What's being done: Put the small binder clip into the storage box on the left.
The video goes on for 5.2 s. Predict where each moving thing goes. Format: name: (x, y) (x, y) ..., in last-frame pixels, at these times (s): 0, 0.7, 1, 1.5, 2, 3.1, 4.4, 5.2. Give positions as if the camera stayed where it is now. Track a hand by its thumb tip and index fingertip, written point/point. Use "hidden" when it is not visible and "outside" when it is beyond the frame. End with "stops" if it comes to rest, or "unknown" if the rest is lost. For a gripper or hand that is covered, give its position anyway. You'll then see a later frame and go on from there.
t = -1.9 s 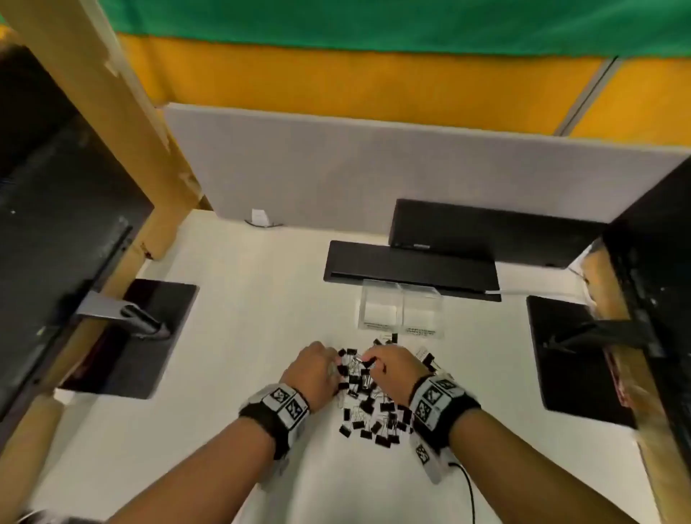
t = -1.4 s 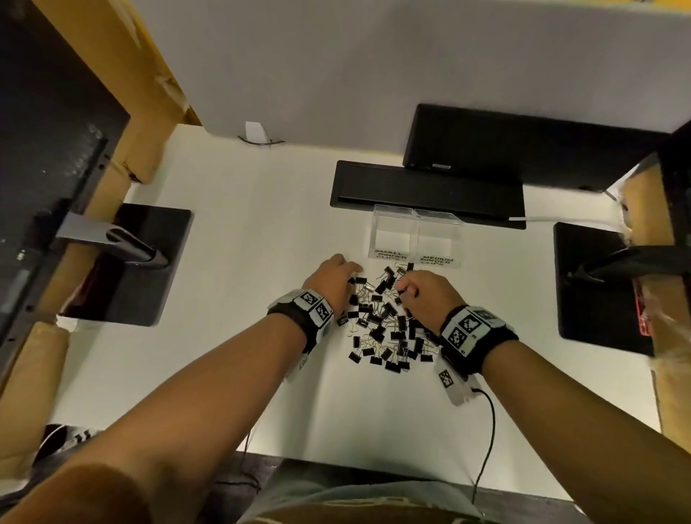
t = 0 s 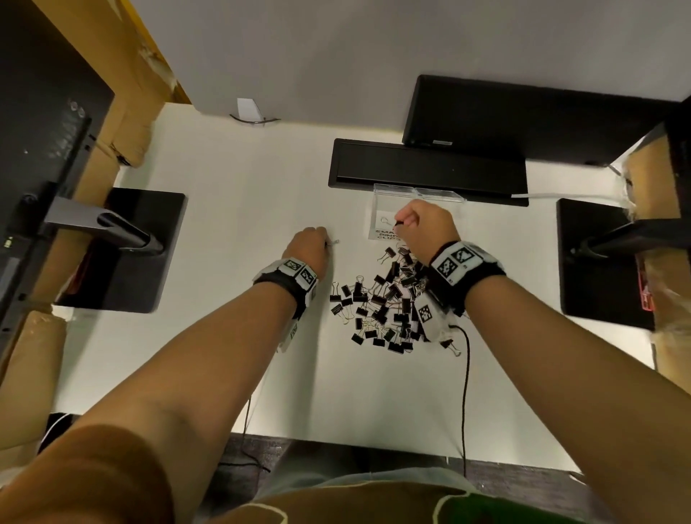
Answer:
small black binder clip: hidden hidden hidden hidden hidden (426, 275) (391, 224) (399, 216)
left hand: (323, 248)/(325, 246) (396, 212)/(395, 207) (395, 247)/(399, 245) (376, 279)/(387, 261) (381, 277)/(392, 266) (385, 277)/(398, 262) (354, 276)/(359, 273) (334, 284)/(338, 275)
right hand: (400, 223)/(397, 217) (405, 285)/(393, 271) (419, 264)/(405, 250) (413, 277)/(412, 277) (432, 255)/(432, 257) (424, 275)/(422, 267) (398, 223)/(383, 215) (379, 279)/(369, 268)

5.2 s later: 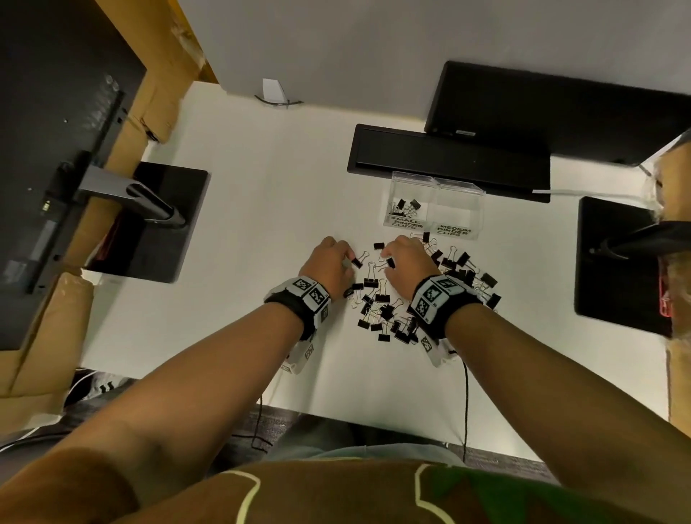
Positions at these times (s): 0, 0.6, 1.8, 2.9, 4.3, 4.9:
left hand: (347, 267)/(351, 259) (354, 261)/(352, 244) (342, 253)/(347, 251) (344, 263)/(343, 263) (352, 280)/(352, 272) (352, 277)/(347, 275)
right hand: (392, 265)/(382, 254) (383, 252)/(374, 238) (418, 189)/(417, 179) (427, 250)/(419, 240) (388, 279)/(390, 277) (380, 294)/(385, 289)

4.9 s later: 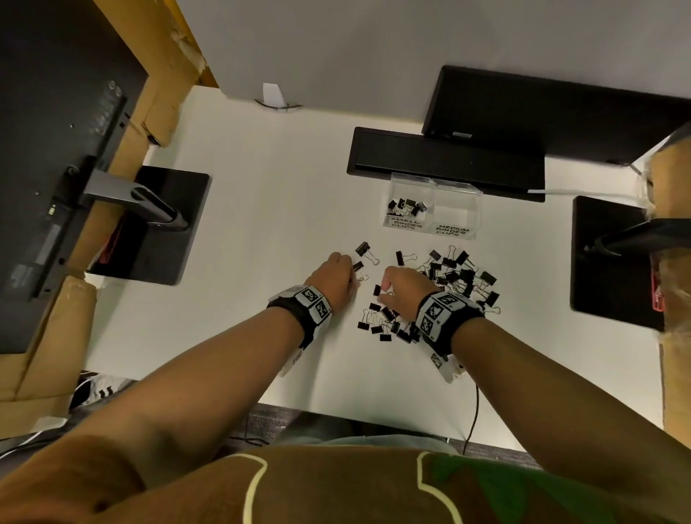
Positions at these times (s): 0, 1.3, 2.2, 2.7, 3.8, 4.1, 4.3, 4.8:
small black binder clip: hidden hidden hidden hidden (395, 328) (387, 324) (394, 304) (416, 289)
left hand: (353, 277)/(349, 275) (356, 262)/(365, 257) (345, 275)/(351, 264) (375, 324)/(355, 313) (357, 290)/(360, 281) (371, 279)/(366, 278) (368, 272)/(375, 267) (413, 191)/(418, 182)
right hand: (381, 294)/(386, 288) (424, 190)/(430, 191) (396, 293)/(393, 287) (381, 305)/(376, 296) (382, 332)/(383, 325) (385, 323)/(383, 312) (394, 305)/(394, 301) (422, 288)/(413, 284)

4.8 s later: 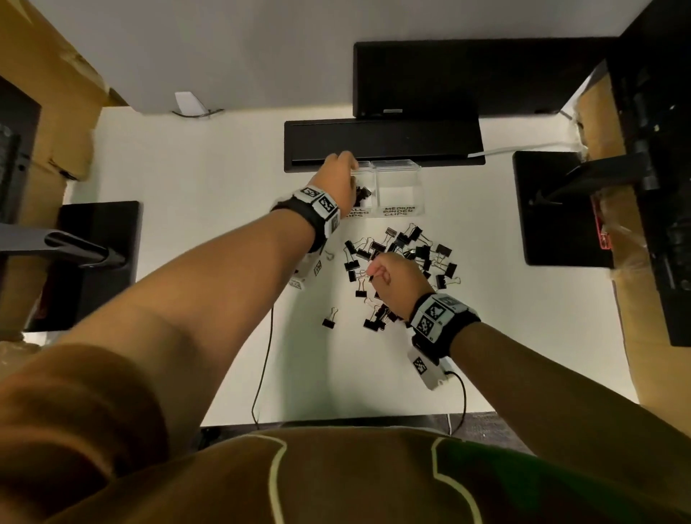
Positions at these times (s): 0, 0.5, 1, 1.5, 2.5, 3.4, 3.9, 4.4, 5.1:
small black binder clip: hidden hidden hidden hidden hidden hidden (396, 324) (394, 328) (466, 304)
left hand: (350, 179)/(354, 168) (342, 303)/(332, 294) (340, 306)/(339, 297) (352, 278)/(352, 270) (334, 268)/(332, 272) (354, 201)/(357, 176) (384, 308)/(382, 295) (372, 290)/(373, 280) (389, 289)/(391, 281)
right hand: (378, 275)/(369, 273) (355, 291)/(357, 285) (396, 265)/(391, 261) (391, 324)/(390, 319) (374, 177)/(382, 190) (408, 307)/(401, 310) (412, 301)/(406, 301) (391, 329)/(390, 320) (466, 298)/(460, 288)

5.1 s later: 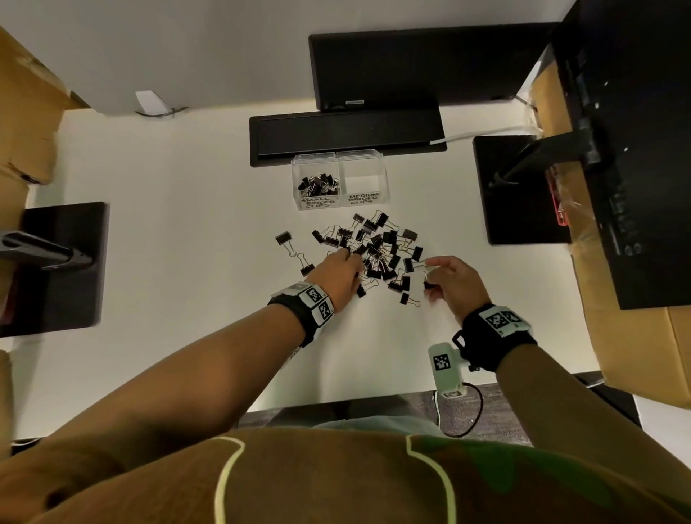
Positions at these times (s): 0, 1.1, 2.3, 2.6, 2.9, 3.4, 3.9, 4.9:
left hand: (357, 275)/(359, 266) (324, 189)/(323, 186) (321, 261)/(329, 243) (326, 260)/(324, 245) (330, 255)/(328, 241) (296, 237)/(303, 234) (339, 251)/(337, 246) (299, 175)/(307, 169)
right hand: (430, 278)/(424, 268) (364, 277)/(367, 275) (366, 250)/(362, 247) (376, 251)/(368, 248) (364, 267)/(358, 258) (358, 269)/(350, 261) (356, 270)/(353, 270) (374, 240)/(370, 237)

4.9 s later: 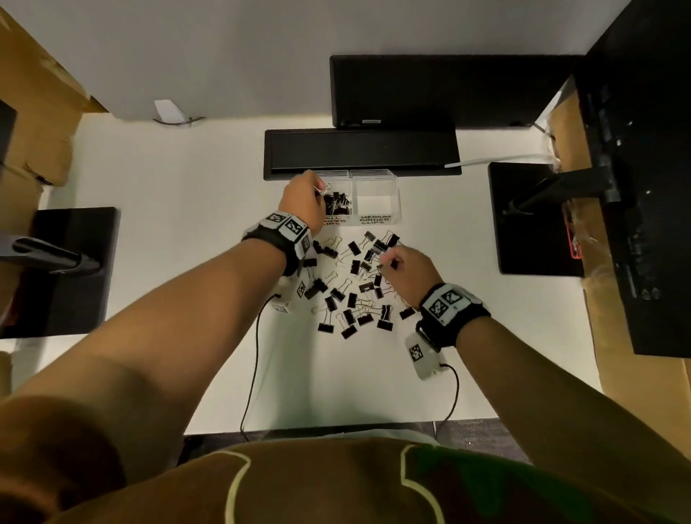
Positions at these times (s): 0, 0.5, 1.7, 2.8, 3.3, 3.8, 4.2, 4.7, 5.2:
small black binder clip: hidden hidden hidden (376, 262) (389, 254) (334, 197) hidden hidden hidden
left hand: (313, 194)/(321, 188) (341, 255)/(350, 255) (371, 282)/(369, 269) (340, 224)/(341, 231) (318, 197)/(326, 188) (346, 260)/(358, 252) (367, 251)/(373, 238) (361, 242)/(361, 238) (368, 252)/(369, 248)
right hand: (384, 263)/(379, 260) (359, 195)/(337, 181) (376, 297)/(379, 288) (376, 268)/(375, 258) (375, 256)/(376, 255) (333, 199)/(325, 193) (423, 225)/(409, 225) (401, 260)/(402, 249) (393, 261)/(385, 255)

